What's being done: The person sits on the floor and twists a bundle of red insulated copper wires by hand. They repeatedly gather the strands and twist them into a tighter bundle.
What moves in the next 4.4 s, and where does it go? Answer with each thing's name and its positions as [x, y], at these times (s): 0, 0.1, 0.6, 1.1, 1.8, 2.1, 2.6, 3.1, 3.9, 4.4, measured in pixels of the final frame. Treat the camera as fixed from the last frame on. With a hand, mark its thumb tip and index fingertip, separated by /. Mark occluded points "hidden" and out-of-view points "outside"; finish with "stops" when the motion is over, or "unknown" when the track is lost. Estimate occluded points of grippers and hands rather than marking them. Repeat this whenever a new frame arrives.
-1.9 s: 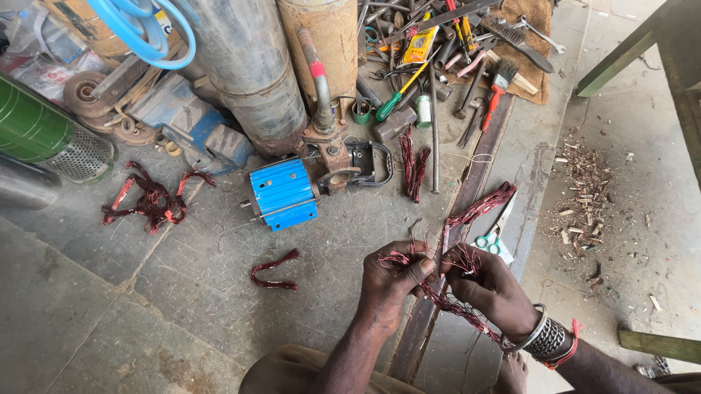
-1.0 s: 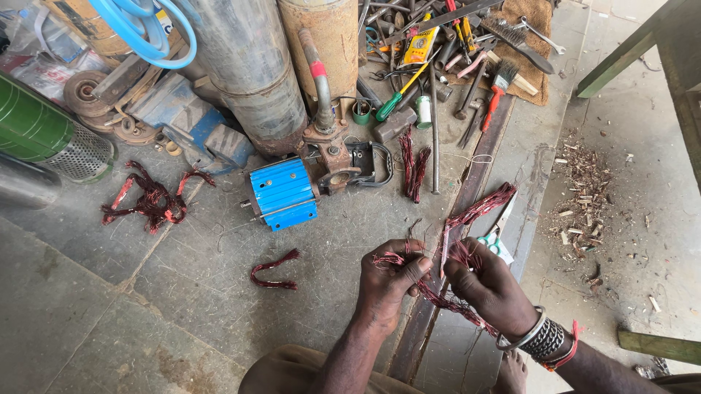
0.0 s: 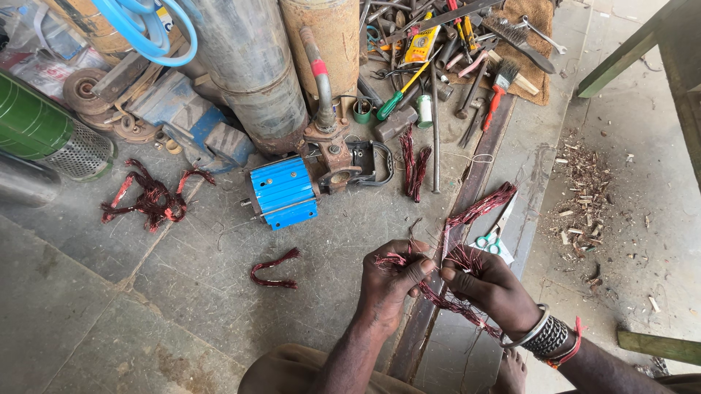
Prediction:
bundle of red copper wires: [435, 298] [435, 297] [428, 280] [423, 290] [419, 294] [425, 279] [413, 285] [406, 285] stops
left hand: [430, 264]/[424, 250] [428, 263]/[422, 249] [420, 259]/[415, 244] [413, 269]/[403, 241] [423, 266]/[424, 267] [431, 283]/[426, 272] [427, 282]/[418, 272] [419, 268]/[408, 258] [411, 261]/[400, 256] [410, 262]/[401, 256]
right hand: [447, 273]/[444, 277] [455, 268]/[447, 268] [470, 251]/[451, 267] [548, 261]/[528, 290] [533, 290]/[533, 282] [455, 283]/[449, 267] [436, 267]/[432, 263] [438, 256]/[434, 253] stops

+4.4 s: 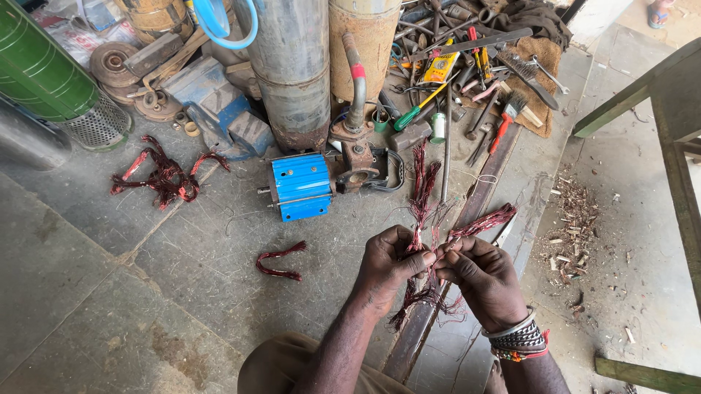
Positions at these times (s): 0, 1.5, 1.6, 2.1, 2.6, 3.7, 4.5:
right hand: [457, 256]/[449, 249] [450, 259]/[449, 242] [452, 260]/[451, 240] [460, 256]/[455, 242] [442, 269]/[446, 260] [458, 254]/[454, 252] [451, 255]/[448, 249]

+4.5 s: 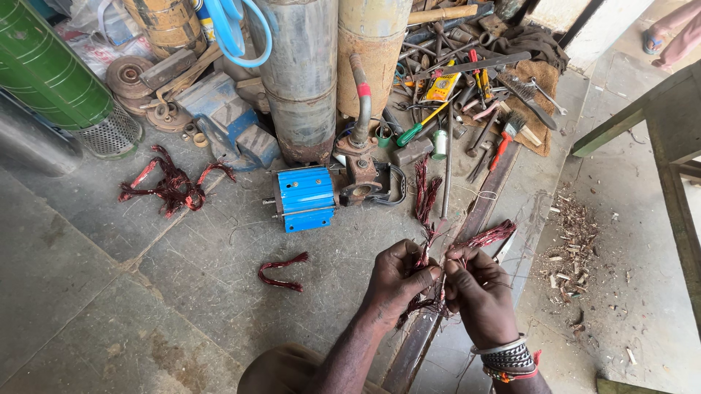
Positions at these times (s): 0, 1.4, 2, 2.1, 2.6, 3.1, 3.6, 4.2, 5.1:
left hand: [438, 271]/[427, 264] [435, 266]/[426, 260] [438, 274]/[431, 266] [440, 274]/[433, 268] [427, 261]/[418, 260] [433, 263]/[424, 265] [423, 255]/[417, 258] [439, 276]/[433, 273] [438, 281]/[433, 270]
right hand: [454, 268]/[451, 262] [472, 256]/[454, 263] [447, 272]/[438, 270] [447, 272]/[439, 271] [459, 261]/[447, 262] [432, 286]/[438, 265] [460, 265]/[447, 266] [464, 260]/[453, 262] [447, 270]/[442, 266]

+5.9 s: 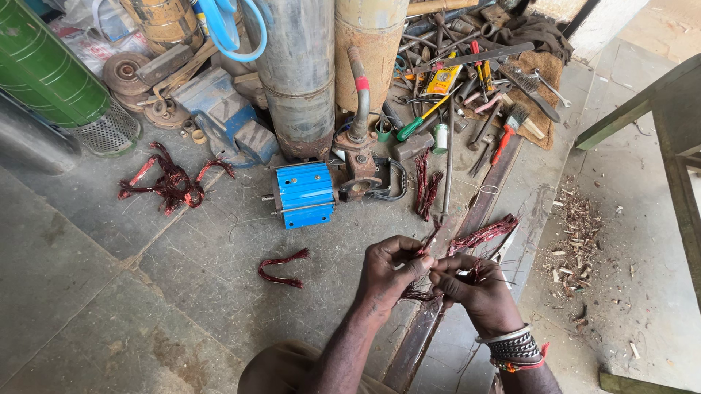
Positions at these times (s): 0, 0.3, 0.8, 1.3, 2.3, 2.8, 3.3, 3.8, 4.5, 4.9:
left hand: [430, 261]/[426, 254] [433, 259]/[426, 254] [420, 249]/[416, 243] [422, 253]/[421, 248] [406, 246]/[405, 227] [430, 268]/[432, 264] [433, 267]/[428, 266] [429, 265]/[425, 265] stops
right hand: [438, 279]/[434, 272] [432, 282]/[432, 281] [440, 278]/[440, 275] [483, 247]/[466, 263] [459, 256]/[444, 258] [455, 258]/[441, 248] [450, 269]/[445, 253] [451, 268]/[447, 253] [449, 268]/[446, 257] [443, 276]/[444, 252]

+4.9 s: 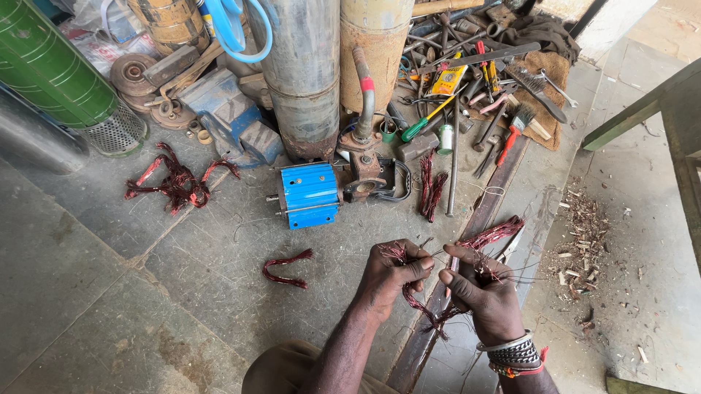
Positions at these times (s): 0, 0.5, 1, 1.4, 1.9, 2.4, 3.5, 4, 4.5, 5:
bundle of red copper wires: [413, 299] [412, 298] [413, 300] [416, 300] [422, 288] [426, 284] [444, 285] [438, 281] stops
left hand: [430, 263]/[427, 263] [429, 263]/[426, 263] [431, 266]/[428, 266] [433, 264]/[434, 262] [420, 247]/[421, 240] [423, 247]/[421, 247] [447, 283]/[434, 268] [430, 256]/[426, 254] [424, 250]/[427, 251] [438, 260]/[438, 252]
right hand: [447, 277]/[447, 253] [443, 279]/[445, 257] [441, 275]/[443, 260] [448, 268]/[444, 264] [463, 260]/[463, 264] [466, 262]/[463, 264] [498, 256]/[496, 262] [458, 270]/[461, 245] [464, 265]/[470, 257] [445, 272]/[447, 255]

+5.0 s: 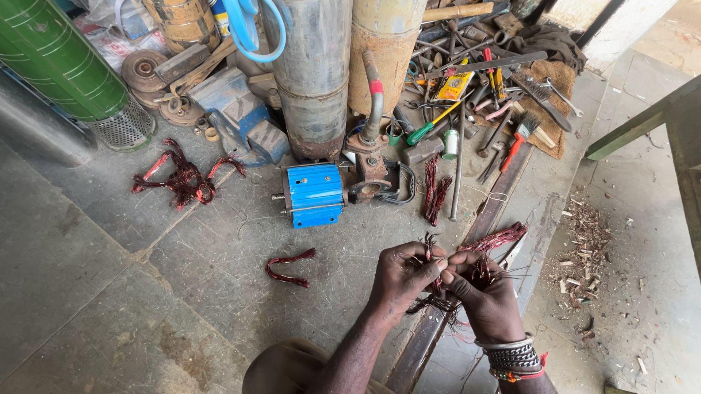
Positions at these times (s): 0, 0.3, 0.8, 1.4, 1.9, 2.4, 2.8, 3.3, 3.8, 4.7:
bundle of red copper wires: [437, 285] [440, 283] [433, 288] [431, 288] [434, 287] [432, 286] [436, 284] [441, 282] [448, 273] [434, 286]
left hand: [443, 263]/[443, 255] [432, 255]/[438, 249] [440, 265]/[433, 258] [438, 263]/[431, 258] [443, 266]/[435, 261] [439, 259]/[435, 259] [441, 277]/[428, 264] [442, 279]/[427, 230] [440, 264]/[423, 243] [443, 266]/[444, 269]
right hand: [449, 276]/[451, 259] [471, 271]/[463, 263] [449, 279]/[451, 270] [458, 277]/[458, 261] [452, 279]/[455, 268] [444, 288]/[459, 282] [469, 271]/[458, 254] [463, 268]/[457, 266] [495, 263]/[487, 258] [473, 262]/[460, 251]

